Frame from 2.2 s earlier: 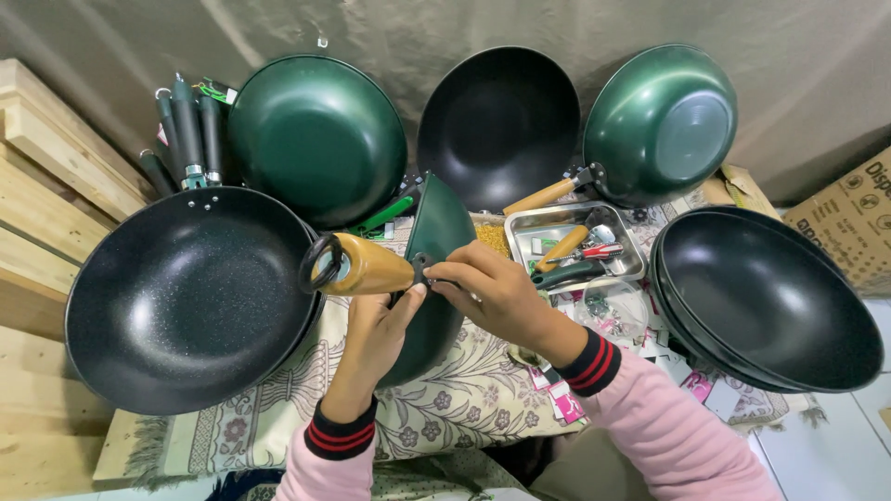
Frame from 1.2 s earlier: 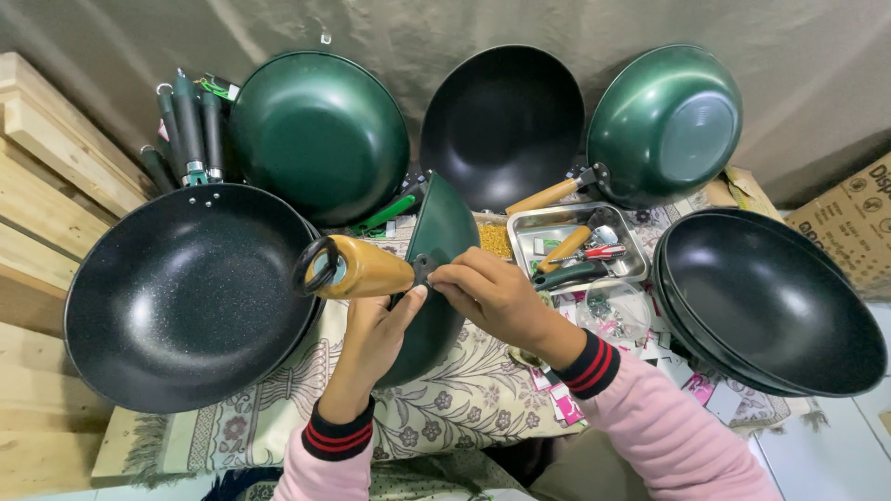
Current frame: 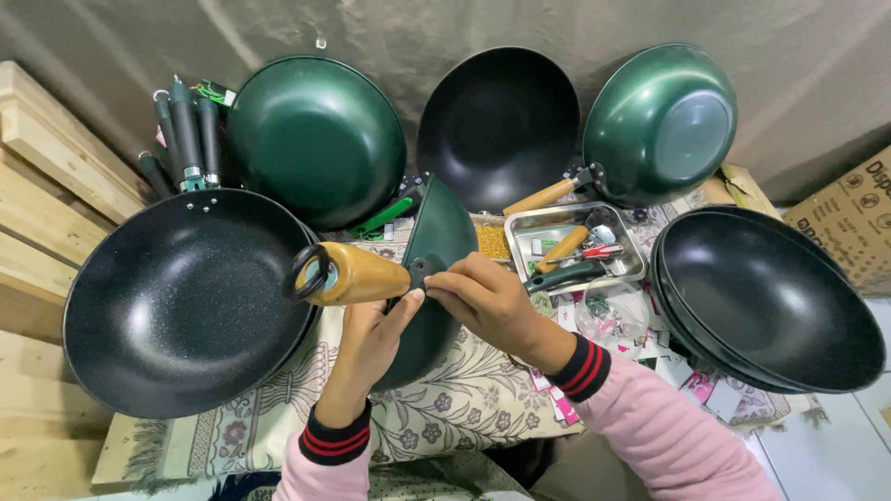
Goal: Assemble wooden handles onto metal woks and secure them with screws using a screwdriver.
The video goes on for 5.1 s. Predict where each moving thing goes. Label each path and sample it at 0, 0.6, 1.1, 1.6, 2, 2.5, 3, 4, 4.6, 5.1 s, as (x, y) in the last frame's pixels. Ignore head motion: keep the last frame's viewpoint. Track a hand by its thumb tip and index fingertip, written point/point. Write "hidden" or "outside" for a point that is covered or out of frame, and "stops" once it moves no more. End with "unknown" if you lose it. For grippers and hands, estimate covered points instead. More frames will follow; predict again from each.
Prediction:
green metal wok: (427, 283) (428, 283) (448, 288) (445, 289) (446, 288) (419, 276) (392, 273) (413, 281) (447, 295) (452, 308)
wooden handle with black loop: (355, 276) (356, 269) (407, 280) (413, 271) (411, 268) (319, 246) (238, 232) (304, 249) (391, 278) (411, 292)
small silver nut: (423, 285) (424, 283) hidden hidden hidden (413, 280) (377, 265) (403, 284) (443, 306) (453, 313)
left hand: (414, 290)/(421, 282) (414, 276)/(422, 292) (437, 292)/(434, 314) (434, 294)/(427, 326) (425, 296)/(422, 325) (390, 277)/(379, 320) (355, 266)/(352, 307) (384, 279)/(370, 328) (427, 302)/(404, 342) (436, 310)/(425, 338)
right hand: (431, 283)/(426, 280) (430, 285)/(429, 280) (418, 300)/(413, 268) (421, 300)/(424, 280) (421, 299)/(422, 268) (552, 257)/(548, 238) (599, 299)/(597, 298) (586, 280)/(589, 277) (499, 246)/(497, 234) (415, 268)/(403, 256)

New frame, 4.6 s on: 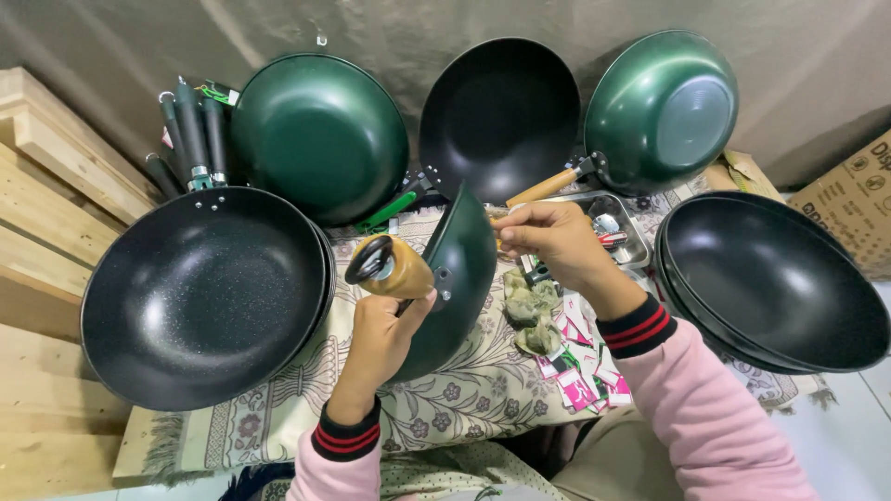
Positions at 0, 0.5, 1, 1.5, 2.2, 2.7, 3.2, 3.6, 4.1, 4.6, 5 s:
green metal wok: (450, 284) (455, 297) (463, 297) (467, 297) (464, 295) (456, 296) (446, 277) stops
wooden handle with black loop: (394, 269) (414, 282) (440, 302) (451, 304) (443, 297) (411, 290) (385, 275) (394, 282) (405, 283) (406, 286) (398, 280)
small silver screw: (493, 223) hidden hidden hidden hidden hidden (439, 267) (447, 270) stops
left hand: (430, 291)/(408, 331) (439, 299)/(429, 327) (445, 310)/(439, 338) (453, 306)/(446, 335) (448, 304)/(441, 331) (445, 287)/(442, 291) (428, 286)/(436, 292) (433, 291)/(438, 298) stops
right hand: (500, 235)/(498, 223) (417, 258)/(405, 246) (445, 275)/(432, 275) (457, 281)/(436, 290) (453, 268)/(432, 283) (423, 260)/(401, 263) (444, 279)/(439, 282) (458, 289)/(457, 287) (459, 288)/(461, 283) (458, 289)/(457, 288) (463, 292)/(454, 292)

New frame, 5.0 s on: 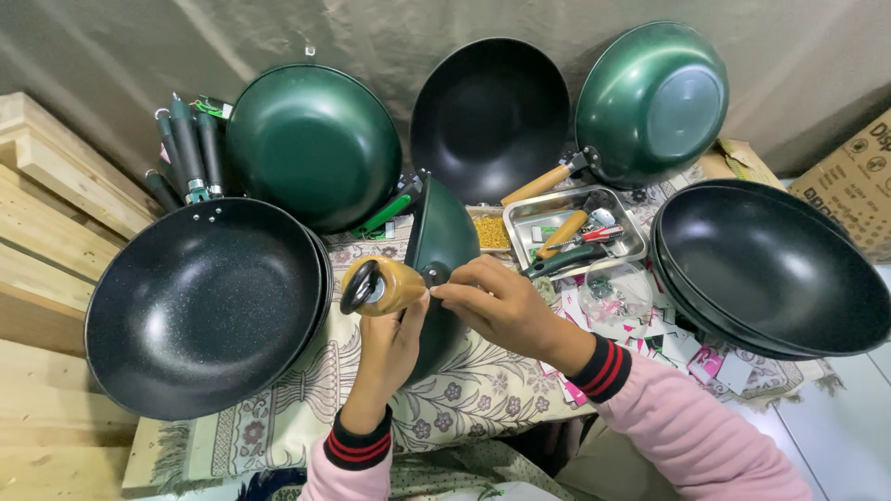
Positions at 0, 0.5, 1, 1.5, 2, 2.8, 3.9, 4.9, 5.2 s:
green metal wok: (439, 278) (442, 279) (441, 275) (420, 274) (410, 271) (414, 272) stops
wooden handle with black loop: (384, 285) (395, 291) (395, 288) (319, 282) (283, 282) (300, 286) (306, 290) (323, 288) (325, 288)
small silver screw: (433, 273) (438, 275) (437, 270) (405, 264) (388, 260) (395, 263) (399, 264) stops
left hand: (424, 292)/(428, 303) (428, 287)/(430, 299) (429, 286)/(430, 297) (394, 282)/(393, 320) (379, 276)/(382, 316) (385, 276)/(379, 325) (389, 280)/(389, 321) (391, 279)/(399, 315) (390, 281)/(400, 309)
right hand: (446, 294)/(437, 295) (444, 293)/(440, 293) (443, 291)/(443, 283) (602, 274)/(602, 272) (614, 286)/(614, 287) (611, 281)/(605, 285) (616, 285)/(613, 286) stops

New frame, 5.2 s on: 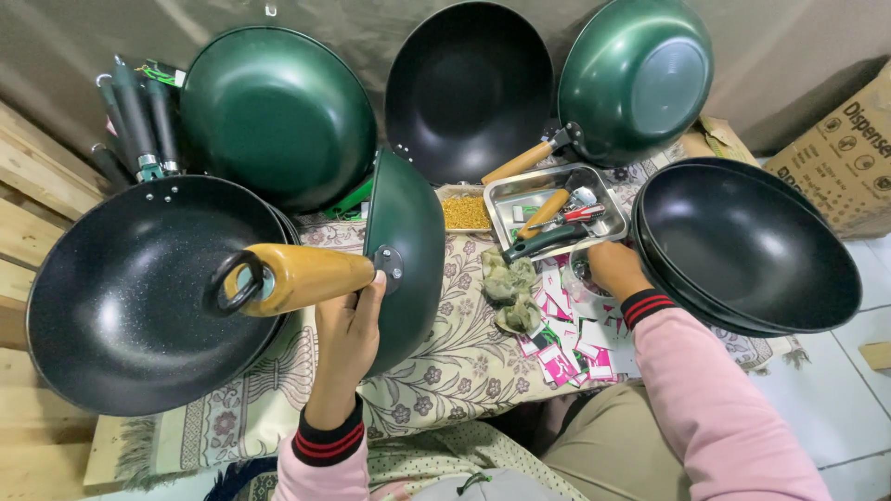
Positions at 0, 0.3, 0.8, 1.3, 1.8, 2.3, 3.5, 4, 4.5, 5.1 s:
wooden handle with black loop: (303, 276) (305, 275) (302, 275) (298, 277) (297, 279) (311, 278) (389, 309) (398, 309) (394, 303) (394, 301)
small silver nut: (397, 273) (397, 272) (397, 274) (395, 272) (397, 273) (398, 276) (428, 290) hidden hidden (430, 287)
small silver screw: (387, 253) (387, 254) (387, 255) (385, 253) (388, 253) (388, 257) (415, 269) (418, 270) (418, 266) (419, 263)
left hand: (374, 267)/(385, 297) (376, 272)/(389, 291) (376, 270)/(390, 293) (374, 267)/(383, 300) (377, 268)/(390, 294) (377, 273)/(389, 297) (410, 303)/(409, 315) (409, 303)/(409, 318) (401, 300)/(406, 309) (404, 298)/(405, 308)
right hand: (600, 263)/(599, 266) (598, 262)/(598, 266) (598, 270)/(600, 267) (596, 272)/(594, 269) (588, 280)/(591, 277) (586, 268)/(598, 263) (426, 273)/(413, 265) (431, 274)/(421, 267) (428, 271)/(421, 266) (427, 262)/(424, 254)

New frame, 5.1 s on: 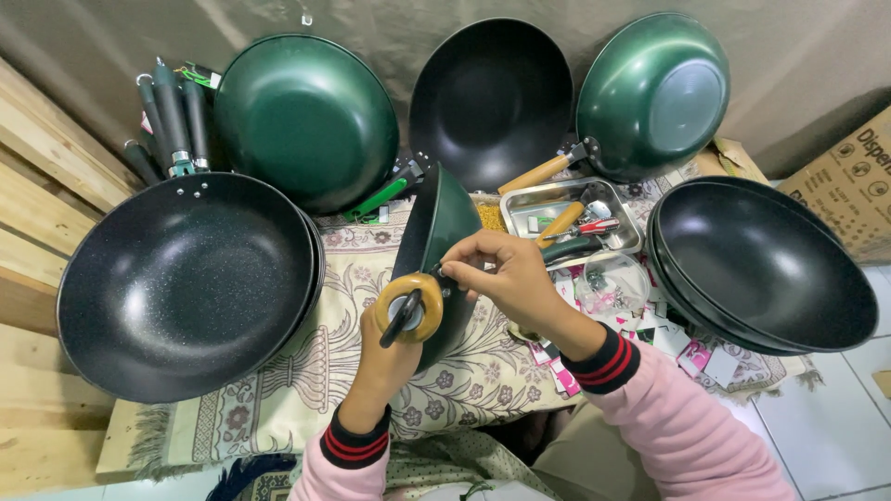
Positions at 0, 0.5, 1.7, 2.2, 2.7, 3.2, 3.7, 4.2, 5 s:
wooden handle with black loop: (411, 305) (409, 305) (400, 307) (403, 304) (408, 308) (399, 308) (392, 304) (391, 301) (413, 308)
left hand: (420, 302)/(421, 312) (426, 301)/(425, 311) (430, 294)/(425, 298) (432, 293)/(424, 305) (437, 295)/(428, 305) (435, 294)/(429, 307) (433, 284)/(427, 299) (432, 277)/(426, 291) (432, 298)/(430, 309)
right hand: (446, 267)/(444, 259) (445, 266)/(443, 261) (451, 267)/(447, 265) (445, 272)/(441, 278) (446, 274)/(440, 267) (441, 277)/(443, 267) (466, 267)/(443, 267) (462, 268)/(440, 263) (446, 270)/(443, 263)

